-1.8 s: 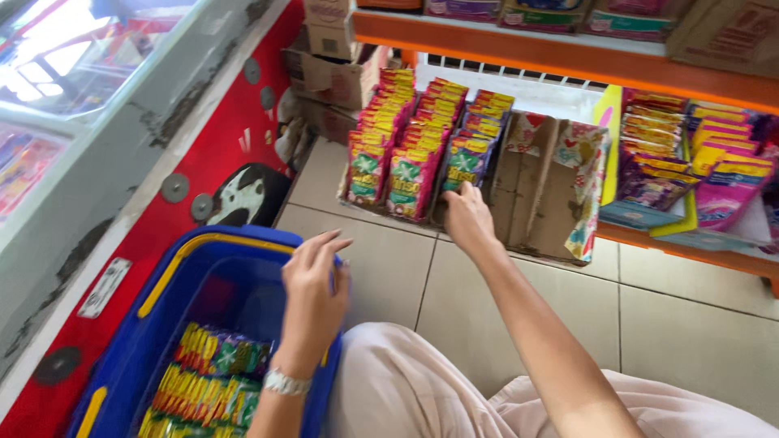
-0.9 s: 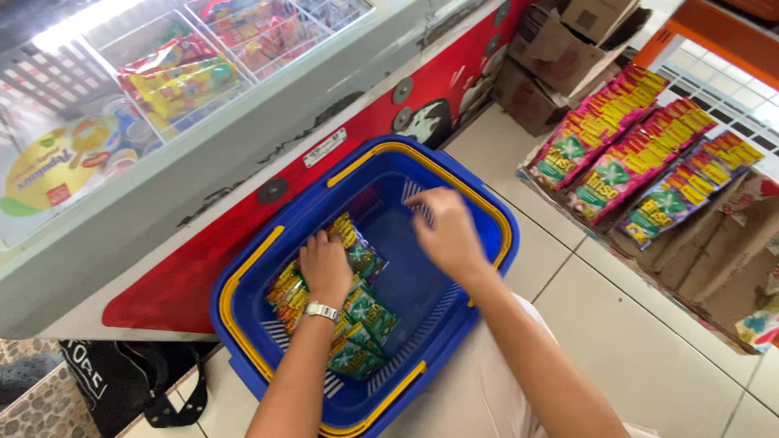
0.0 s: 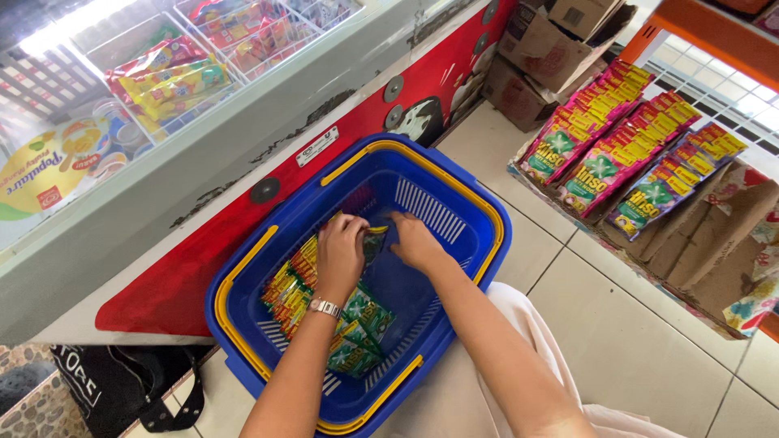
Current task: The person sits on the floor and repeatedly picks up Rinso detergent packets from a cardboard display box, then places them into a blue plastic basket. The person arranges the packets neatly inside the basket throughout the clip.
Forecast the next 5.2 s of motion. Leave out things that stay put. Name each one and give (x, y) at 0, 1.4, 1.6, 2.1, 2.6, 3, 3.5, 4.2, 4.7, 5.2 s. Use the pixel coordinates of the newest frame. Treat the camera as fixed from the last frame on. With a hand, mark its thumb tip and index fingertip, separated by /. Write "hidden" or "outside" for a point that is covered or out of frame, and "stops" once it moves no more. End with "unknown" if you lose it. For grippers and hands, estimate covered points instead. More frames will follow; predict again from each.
purple Rinso sachet: (372, 242) (652, 217) (650, 211) (655, 205) (637, 209) (637, 209) (637, 209) (637, 209) (637, 209) hidden
purple Rinso sachet: hidden (354, 251) (354, 251) (354, 251) (354, 251) (354, 251) (351, 249) (353, 217) (686, 159) (643, 209)
left hand: (361, 232)/(366, 231) (614, 255)/(638, 231) (606, 251)/(627, 230) (602, 249)/(618, 228) (432, 193)/(435, 168) (324, 246)/(323, 235) (328, 246)/(326, 233) (329, 224)/(327, 216) (427, 234)/(435, 218) (623, 271)/(649, 244)
right hand: (393, 245)/(390, 221) (634, 241)/(633, 233) (610, 234)/(616, 229) (604, 233)/(616, 223) (584, 222)/(597, 198) (365, 229)/(360, 215) (361, 247)/(364, 242) (374, 216)/(371, 208) (709, 172)/(718, 176) (657, 227)/(672, 218)

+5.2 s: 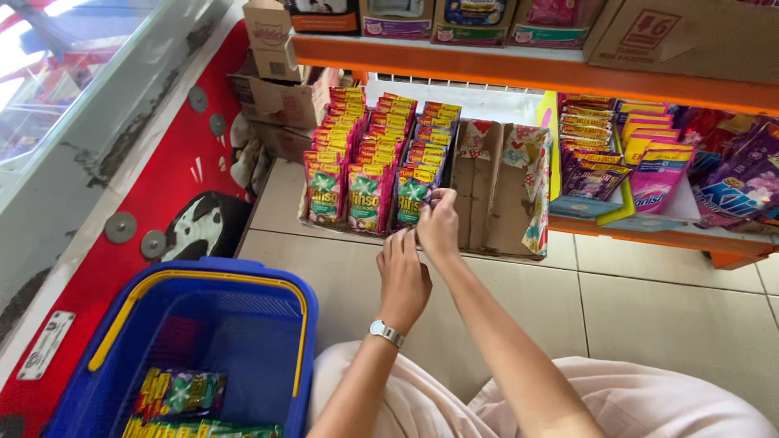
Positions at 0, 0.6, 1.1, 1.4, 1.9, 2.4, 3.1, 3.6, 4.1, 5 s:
purple Rinso sachet: (192, 394) (192, 394) (192, 394) (192, 394) (192, 394) (170, 389) (157, 364) (366, 192) (419, 196) (410, 205)
left hand: (415, 267)/(418, 233) (389, 251)/(398, 224) (388, 256)/(394, 224) (382, 260)/(382, 226) (118, 384)/(112, 364) (105, 424)/(106, 404) (126, 392)/(128, 380) (305, 255)/(299, 237) (412, 257)/(407, 226) (243, 287)/(235, 253)
right hand: (426, 208)/(430, 196) (414, 233)/(403, 208) (411, 228)/(403, 198) (403, 233)/(400, 210) (209, 315)/(190, 311) (197, 382)/(195, 357) (173, 347)/(168, 339) (368, 204)/(372, 190) (426, 207)/(436, 190) (303, 245)/(283, 235)

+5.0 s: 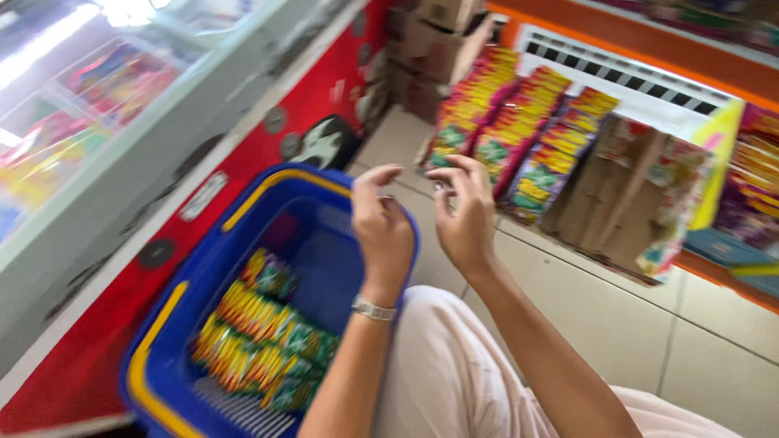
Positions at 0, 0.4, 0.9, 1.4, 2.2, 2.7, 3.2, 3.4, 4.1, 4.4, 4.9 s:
purple Rinso sachet: (275, 279) (275, 279) (271, 266) (278, 273) (327, 195) (581, 162) (545, 183) (541, 183) (543, 176) (538, 183) (540, 187)
left hand: (386, 206)/(396, 173) (221, 279)/(229, 265) (240, 282)/(239, 271) (241, 278)/(247, 277) (255, 246)/(253, 228) (456, 219)/(467, 198) (510, 242)/(531, 210) (501, 232)/(521, 202) (500, 231)/(519, 204) (499, 230)/(519, 205) (478, 230)/(497, 206)
right hand: (444, 188)/(431, 172) (278, 252)/(271, 246) (271, 277)/(270, 254) (280, 271)/(279, 264) (327, 208)/(327, 199) (587, 168)/(597, 163) (545, 212)/(570, 165) (536, 212)/(528, 191) (534, 201)/(529, 178) (530, 199)/(529, 178) (517, 212)/(520, 184)

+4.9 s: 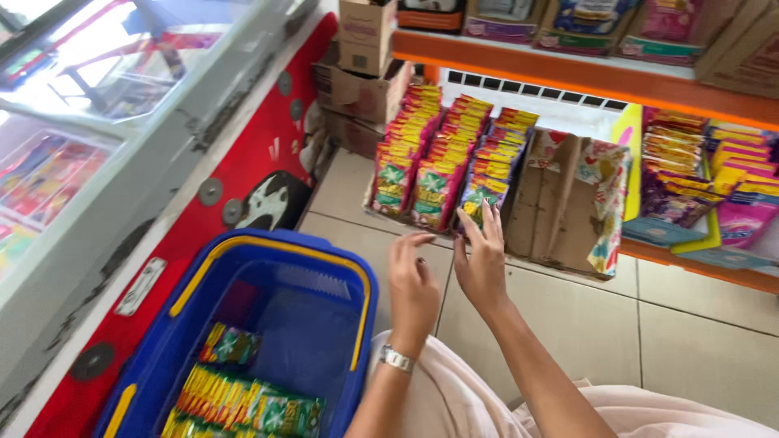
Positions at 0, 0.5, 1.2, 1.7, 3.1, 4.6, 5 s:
purple Rinso sachet: (232, 346) (232, 346) (224, 348) (245, 334) (481, 206) stops
left hand: (421, 266)/(432, 240) (208, 372)/(206, 359) (194, 378)/(183, 364) (199, 375)/(183, 360) (453, 270)/(459, 237) (449, 272)/(449, 239) (413, 270)/(410, 234)
right hand: (457, 238)/(454, 211) (269, 308)/(257, 305) (240, 349)/(243, 328) (251, 332)/(247, 321) (477, 233)/(468, 222) (460, 250)/(460, 235) (435, 252)/(427, 233)

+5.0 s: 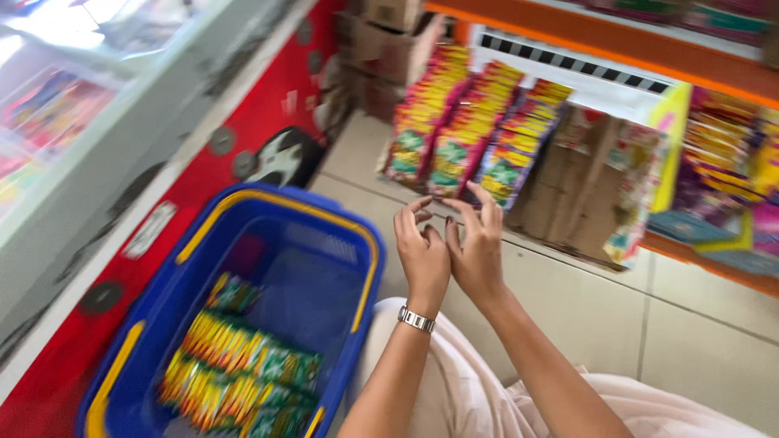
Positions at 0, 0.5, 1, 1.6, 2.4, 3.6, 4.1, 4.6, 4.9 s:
purple Rinso sachet: (235, 294) (235, 294) (227, 282) (236, 297) (350, 204) (506, 167) (502, 176) (496, 180) (496, 180)
left hand: (424, 237)/(426, 200) (198, 311)/(193, 291) (199, 316)/(187, 296) (191, 312)/(192, 294) (312, 209)/(312, 206) (468, 248)/(470, 216) (469, 249)/(468, 218) (432, 244)/(426, 212) (265, 280)/(252, 248)
right hand: (450, 222)/(444, 201) (237, 274)/(227, 267) (229, 292)/(216, 274) (237, 284)/(226, 273) (358, 214)/(355, 204) (489, 199)/(524, 146) (482, 208)/(522, 162) (480, 259)/(493, 227) (369, 265)/(362, 242)

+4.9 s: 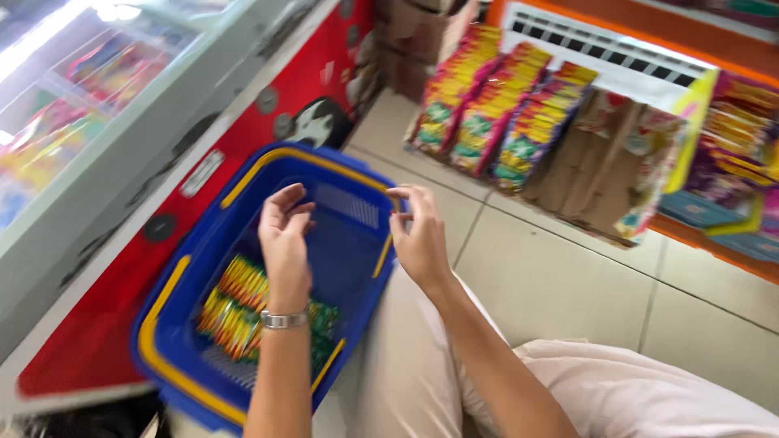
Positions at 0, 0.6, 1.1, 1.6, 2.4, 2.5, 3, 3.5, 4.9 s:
green Rinso sachet: hidden (290, 351) (286, 353) (277, 333) (473, 170) (549, 150) (657, 108) (623, 98) (645, 81)
left hand: (306, 218)/(298, 189) (247, 285)/(252, 278) (257, 336)/(259, 338) (264, 317)/(268, 319) (462, 169)/(454, 143) (522, 167)/(511, 135) (630, 182)/(652, 139) (588, 214)/(602, 187) (537, 164)/(549, 144)
right hand: (398, 214)/(394, 191) (278, 300)/(277, 295) (281, 348)/(275, 343) (270, 318)/(269, 322) (462, 179)/(467, 175) (532, 155)/(540, 152) (661, 113)/(667, 108) (636, 102)/(635, 97) (579, 135)/(588, 111)

